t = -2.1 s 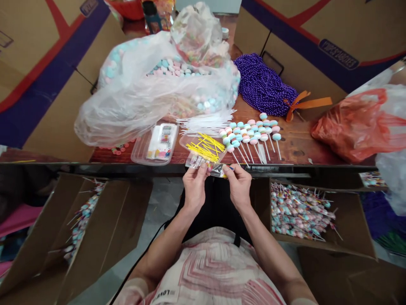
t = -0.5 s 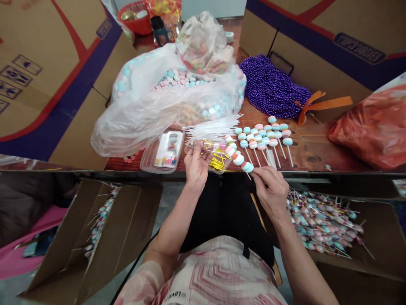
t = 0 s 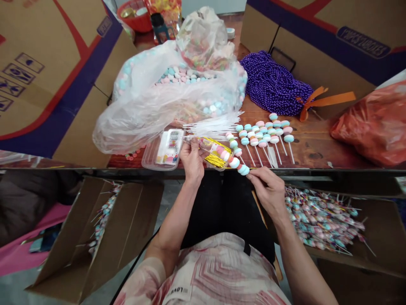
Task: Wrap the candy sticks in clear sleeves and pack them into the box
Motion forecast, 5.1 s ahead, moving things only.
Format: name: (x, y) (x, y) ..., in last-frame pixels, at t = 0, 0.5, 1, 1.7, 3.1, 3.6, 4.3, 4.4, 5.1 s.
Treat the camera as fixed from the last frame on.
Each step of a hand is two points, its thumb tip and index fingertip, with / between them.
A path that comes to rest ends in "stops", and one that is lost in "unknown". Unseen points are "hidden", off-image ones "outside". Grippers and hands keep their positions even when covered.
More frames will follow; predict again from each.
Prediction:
clear printed sleeve: (211, 150) (212, 153) (212, 152) (219, 157) (178, 156) (187, 149) (191, 143) stops
pastel candy stick: (233, 162) (229, 162) (227, 161) (220, 159) (178, 157) (186, 151) (191, 145) stops
left hand: (197, 133)/(198, 140) (206, 139)/(206, 142) (207, 143)/(212, 146) (223, 153)/(225, 156) (188, 170)/(191, 168) (191, 162)/(191, 168) (195, 157)/(189, 159) (194, 156)/(189, 159) (193, 153)/(189, 157)
right hand: (249, 175)/(245, 176) (245, 174)/(241, 175) (243, 173)/(237, 175) (229, 170)/(230, 179) (212, 170)/(212, 177) (224, 149)/(225, 150) (221, 148)/(219, 150) stops

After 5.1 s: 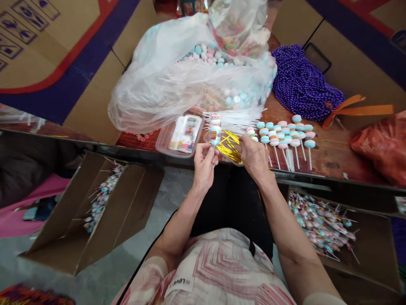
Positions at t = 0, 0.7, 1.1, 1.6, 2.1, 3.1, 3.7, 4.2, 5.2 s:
clear printed sleeve: (215, 132) (241, 140) (256, 151) (267, 159) (276, 158) (325, 204) hidden hidden hidden
pastel candy stick: (215, 134) (241, 141) (256, 152) (267, 160) (275, 160) (325, 206) hidden hidden hidden
gold twist tie: (235, 139) (238, 156) (245, 165) (256, 174) (267, 181) (317, 223) hidden hidden hidden
clear printed sleeve: hidden hidden hidden hidden hidden hidden (187, 141) (248, 166) (243, 168)
left hand: (217, 144)/(211, 149) (238, 155)/(231, 155) (251, 162)/(241, 165) (259, 173)/(254, 171) (277, 178)/(263, 176) (311, 215)/(310, 224) (187, 135)/(187, 136) (247, 165)/(239, 166) (249, 164)/(244, 167)
right hand: (241, 144)/(238, 143) (241, 159)/(240, 163) (248, 164)/(247, 169) (257, 171)/(256, 171) (268, 182)/(261, 178) unknown

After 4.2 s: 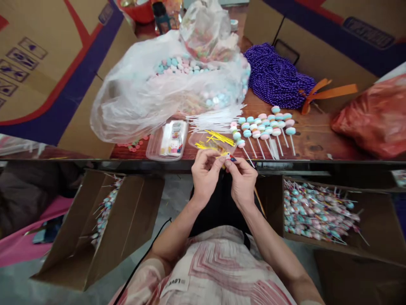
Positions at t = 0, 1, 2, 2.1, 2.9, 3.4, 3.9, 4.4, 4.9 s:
clear printed sleeve: (227, 158) (225, 161) (208, 140) (207, 140) (215, 140) (217, 142) (218, 144) (212, 143) (214, 143)
pastel candy stick with blue ends: (245, 127) (245, 127) (245, 127) (245, 127) (246, 149) (243, 151) (242, 154) (234, 154) (233, 154)
left hand: (224, 157)/(219, 159) (227, 156)/(226, 160) (204, 133)/(203, 138) (202, 134)/(202, 137) (211, 130)/(209, 137) (213, 131)/(212, 138) (216, 133)/(213, 140) (211, 134)/(210, 141) (219, 140)/(216, 141)
right hand: (226, 161)/(226, 163) (239, 162)/(240, 173) (251, 141)/(250, 143) (254, 139)/(251, 142) (265, 165)/(261, 168) (265, 165)/(261, 168) (263, 167)/(260, 170) (252, 169)/(249, 173) (251, 169)/(248, 173)

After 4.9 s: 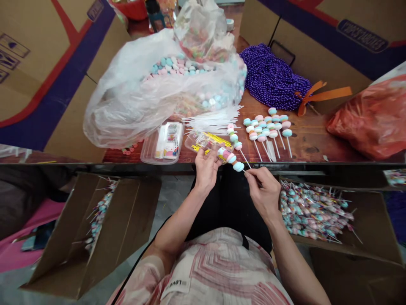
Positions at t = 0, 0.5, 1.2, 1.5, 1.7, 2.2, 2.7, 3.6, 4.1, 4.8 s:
clear printed sleeve: (210, 146) (212, 141) (216, 143) (219, 148) (215, 148) (218, 152) (217, 151) (203, 152) (172, 157) (177, 147)
pastel candy stick with blue ends: (230, 158) (230, 157) (229, 158) (228, 158) (224, 157) (221, 155) (218, 151) (202, 151) (173, 156) (179, 149)
left hand: (215, 143)/(212, 144) (226, 147)/(224, 146) (225, 148)/(228, 152) (227, 151)/(232, 154) (215, 142)/(221, 148) (219, 146)/(224, 151) (229, 154)/(230, 158) (213, 160)/(218, 162) (183, 172)/(190, 160) (183, 160)/(182, 164)
right hand: (248, 173)/(244, 176) (245, 173)/(241, 176) (243, 174)/(238, 179) (239, 172)/(236, 177) (238, 174)/(235, 179) (235, 172)/(231, 175) (232, 167)/(226, 169) (215, 177)/(214, 188) (191, 173)/(192, 187) (218, 144)/(217, 143)

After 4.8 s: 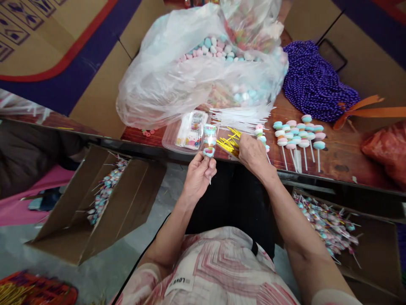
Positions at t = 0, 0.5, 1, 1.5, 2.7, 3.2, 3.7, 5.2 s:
clear printed sleeve: (209, 141) (214, 138) (212, 134) (216, 132) (244, 147) (258, 158) (258, 152) (351, 217)
pastel candy stick with blue ends: (209, 142) (214, 140) (212, 136) (216, 133) (244, 148) (258, 159) (258, 154) (351, 217)
gold twist tie: hidden hidden (237, 131) (237, 137) (243, 164) (250, 176) (260, 179) hidden
left hand: (213, 156)/(209, 159) (214, 152)/(213, 156) (213, 148)/(204, 152) (217, 145)/(209, 149) (244, 159)/(234, 166) (255, 174)/(250, 174) (264, 177)/(253, 174) (301, 168)/(300, 173)
right hand: (245, 145)/(242, 143) (241, 144)/(238, 143) (241, 141)/(236, 139) (244, 141)/(236, 137) (242, 166)/(242, 170) (254, 173)/(252, 174) (268, 180)/(261, 179) (323, 215)/(308, 210)

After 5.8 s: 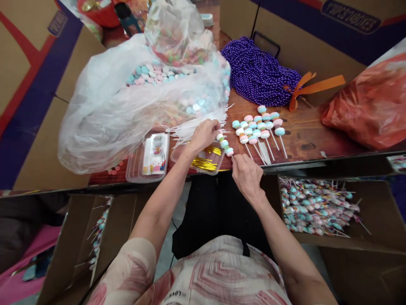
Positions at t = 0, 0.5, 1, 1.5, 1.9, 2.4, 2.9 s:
left hand: (218, 132)/(220, 132) (222, 135)/(227, 136) (223, 135)/(226, 139) (225, 135)/(226, 139) (218, 133)/(226, 130) (205, 134)/(206, 128) (213, 153)/(214, 149)

